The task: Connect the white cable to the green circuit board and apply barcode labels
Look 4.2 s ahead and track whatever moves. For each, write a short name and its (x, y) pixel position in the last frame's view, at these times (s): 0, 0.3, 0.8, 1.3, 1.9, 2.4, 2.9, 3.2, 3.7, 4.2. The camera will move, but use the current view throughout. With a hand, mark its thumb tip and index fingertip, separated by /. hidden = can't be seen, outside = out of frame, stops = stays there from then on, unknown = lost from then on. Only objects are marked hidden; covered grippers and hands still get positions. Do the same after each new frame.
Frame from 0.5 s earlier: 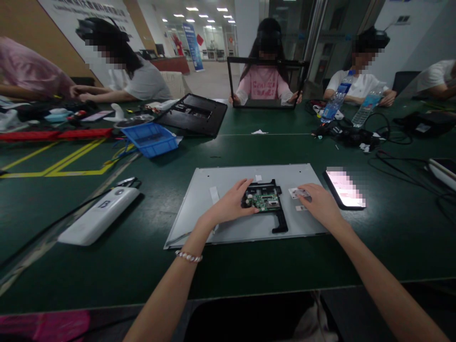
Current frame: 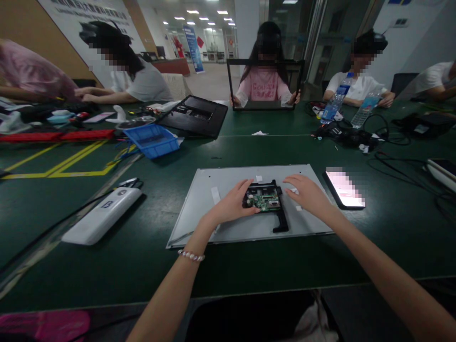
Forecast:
small white tape piece: (259, 179) (259, 179) (258, 178) (280, 177) (289, 184) stops
left hand: (258, 211)/(255, 180) (258, 211)/(255, 180) (258, 212)/(255, 180) (258, 211)/(255, 180) (258, 211)/(255, 180) (230, 181)/(229, 171) (213, 191)/(216, 181) (213, 192)/(219, 186) (242, 195)/(241, 174) (253, 215)/(252, 182)
right hand: (287, 189)/(282, 182) (266, 180)/(263, 177) (261, 178)/(263, 181) (283, 178)/(281, 180) (294, 184)/(292, 186) (295, 186)/(291, 185) (303, 193)/(298, 187) (305, 189)/(301, 188) (293, 188)/(289, 184) (293, 186)/(292, 186)

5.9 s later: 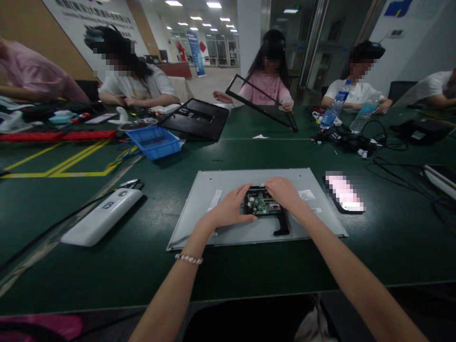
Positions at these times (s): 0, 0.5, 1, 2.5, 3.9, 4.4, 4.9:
right hand: (268, 188)/(267, 191) (268, 186)/(265, 187) (291, 183)/(286, 180) (289, 202)/(286, 202) (292, 202)/(289, 201) (291, 202)/(287, 200) (291, 203)/(290, 203)

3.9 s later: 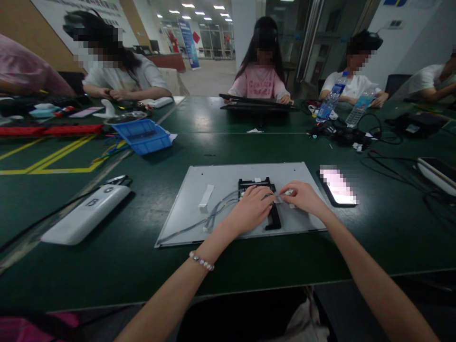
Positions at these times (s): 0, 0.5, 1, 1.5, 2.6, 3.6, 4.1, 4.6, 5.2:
small white tape piece: (257, 180) (257, 180) (257, 180) (257, 180) (257, 180) (257, 180) (257, 180) (257, 180) (278, 179)
small white adhesive label: (278, 199) (277, 199) (278, 198) (299, 186) (295, 189) (300, 184) (300, 186) (299, 183) hidden
left hand: (271, 206)/(278, 201) (234, 184)/(237, 177) (207, 191)/(209, 182) (209, 190)/(210, 189) (203, 190)/(205, 189) (267, 172)/(264, 175) (270, 176)/(268, 176) (252, 202)/(248, 172) (251, 210)/(249, 175)
right hand: (284, 197)/(281, 196) (283, 197)/(279, 195) (283, 198)/(282, 198) (297, 188)/(294, 186) (297, 191)/(293, 187) (301, 184)/(298, 182) (301, 190)/(295, 186) (299, 186)/(295, 182) (283, 181)/(281, 184)

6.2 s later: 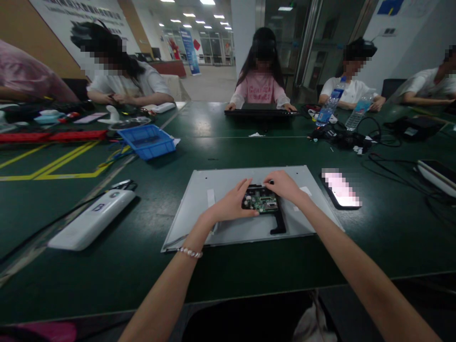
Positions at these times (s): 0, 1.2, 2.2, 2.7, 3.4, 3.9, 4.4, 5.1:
long white tape strip: (211, 198) (211, 198) (211, 198) (212, 197) (222, 216) (223, 219) (224, 220) (215, 213)
left hand: (257, 214)/(252, 179) (273, 215)/(281, 200) (257, 197)/(264, 183) (214, 196)/(217, 190) (217, 206)/(217, 205) (219, 224)/(223, 219) (225, 226)/(224, 218) (234, 229)/(235, 223)
right hand: (266, 184)/(263, 185) (286, 203)/(285, 202) (290, 199)/(285, 199) (289, 202)/(282, 202) (264, 215)/(254, 204) (231, 255)/(224, 234) (236, 269)/(228, 242) (288, 212)/(282, 208)

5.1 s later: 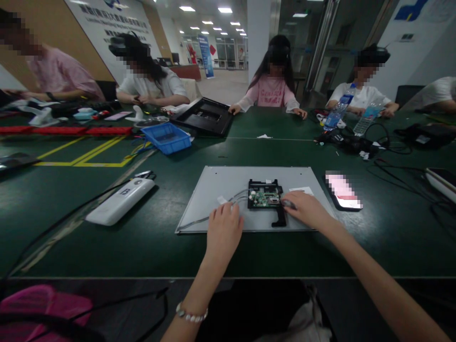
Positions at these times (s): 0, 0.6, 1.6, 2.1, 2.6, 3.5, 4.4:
long white tape strip: (223, 201) (222, 187) (213, 185) (215, 187) (215, 189) stops
left hand: (239, 217)/(239, 212) (222, 195)/(226, 197) (221, 196)/(223, 194) (222, 198)/(220, 182) (219, 199)/(225, 195) (252, 177)/(255, 169) (261, 188)/(258, 178)
right hand: (289, 207)/(283, 203) (313, 199)/(304, 191) (288, 177)/(283, 177) (305, 184)/(296, 180) (304, 185)/(297, 183) (299, 186)/(295, 182) (296, 183)/(290, 180)

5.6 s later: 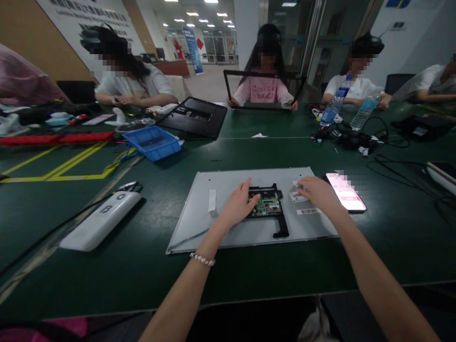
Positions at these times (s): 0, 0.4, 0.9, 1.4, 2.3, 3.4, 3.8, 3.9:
small white tape piece: (295, 183) (295, 183) (284, 182) (264, 187) stops
small white adhesive label: hidden hidden hidden hidden hidden (306, 191) (304, 201) (304, 194)
right hand: (299, 189)/(296, 186) (299, 183)/(298, 185) (283, 183)/(278, 182) (268, 188)/(265, 189) (279, 184)/(272, 180) (308, 191)/(304, 190) (310, 197)/(304, 195) (310, 193)/(304, 190)

